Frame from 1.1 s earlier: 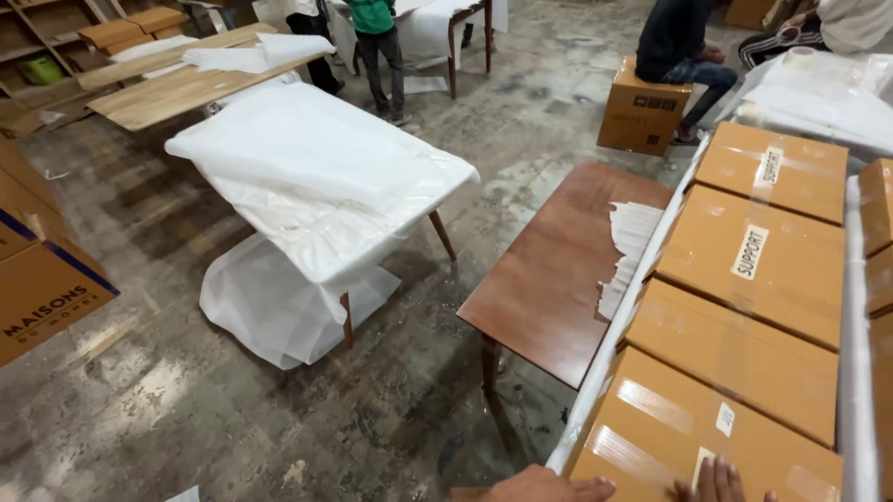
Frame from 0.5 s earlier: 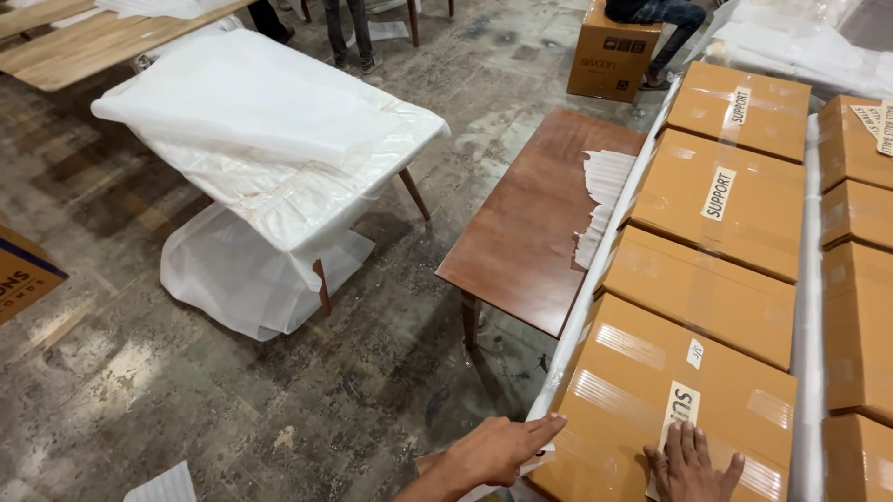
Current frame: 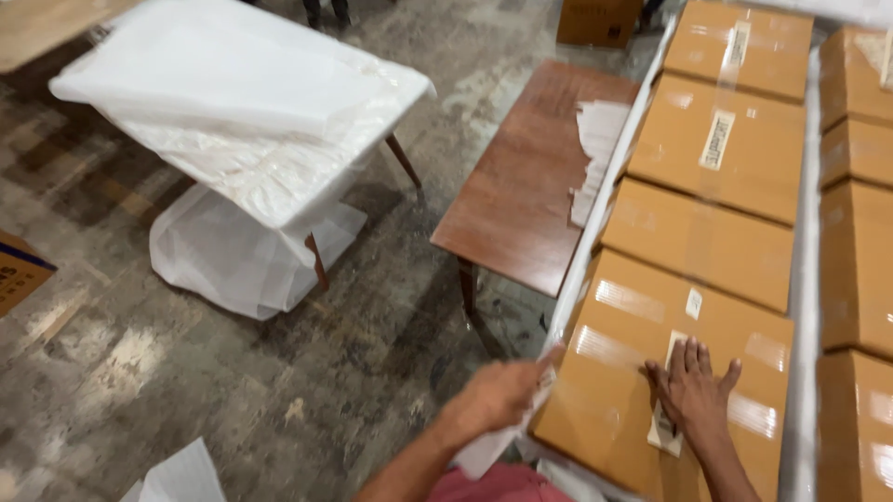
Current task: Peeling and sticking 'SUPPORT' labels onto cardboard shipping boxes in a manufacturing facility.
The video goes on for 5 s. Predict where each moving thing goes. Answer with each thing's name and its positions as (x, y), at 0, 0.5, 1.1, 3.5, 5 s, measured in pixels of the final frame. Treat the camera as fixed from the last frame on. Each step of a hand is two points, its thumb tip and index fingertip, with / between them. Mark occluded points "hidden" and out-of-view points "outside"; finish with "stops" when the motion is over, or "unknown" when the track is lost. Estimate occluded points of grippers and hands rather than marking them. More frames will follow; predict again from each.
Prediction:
white label backing sheet: (491, 443) (571, 381) (660, 444) outside outside
cream SUPPORT label: hidden (518, 375) (576, 439) outside outside
left hand: (530, 401)/(554, 337) (518, 348)/(454, 279) (562, 462)/(601, 400) outside outside
right hand: (653, 362)/(683, 340) (666, 435)/(675, 415) (592, 439)/(618, 418) unknown

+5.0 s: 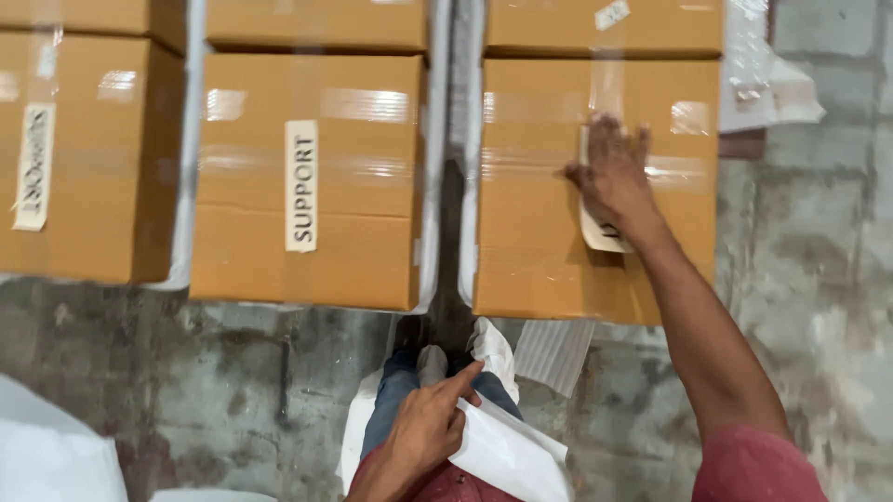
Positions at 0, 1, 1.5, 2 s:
white label backing sheet: (509, 449) (389, 426) (264, 373) (418, 372)
left hand: (453, 417)/(478, 363) (344, 420)/(339, 379) (239, 401)/(267, 369) (321, 400)/(329, 371)
right hand: (566, 167)/(594, 119) (555, 288)/(607, 251) unknown

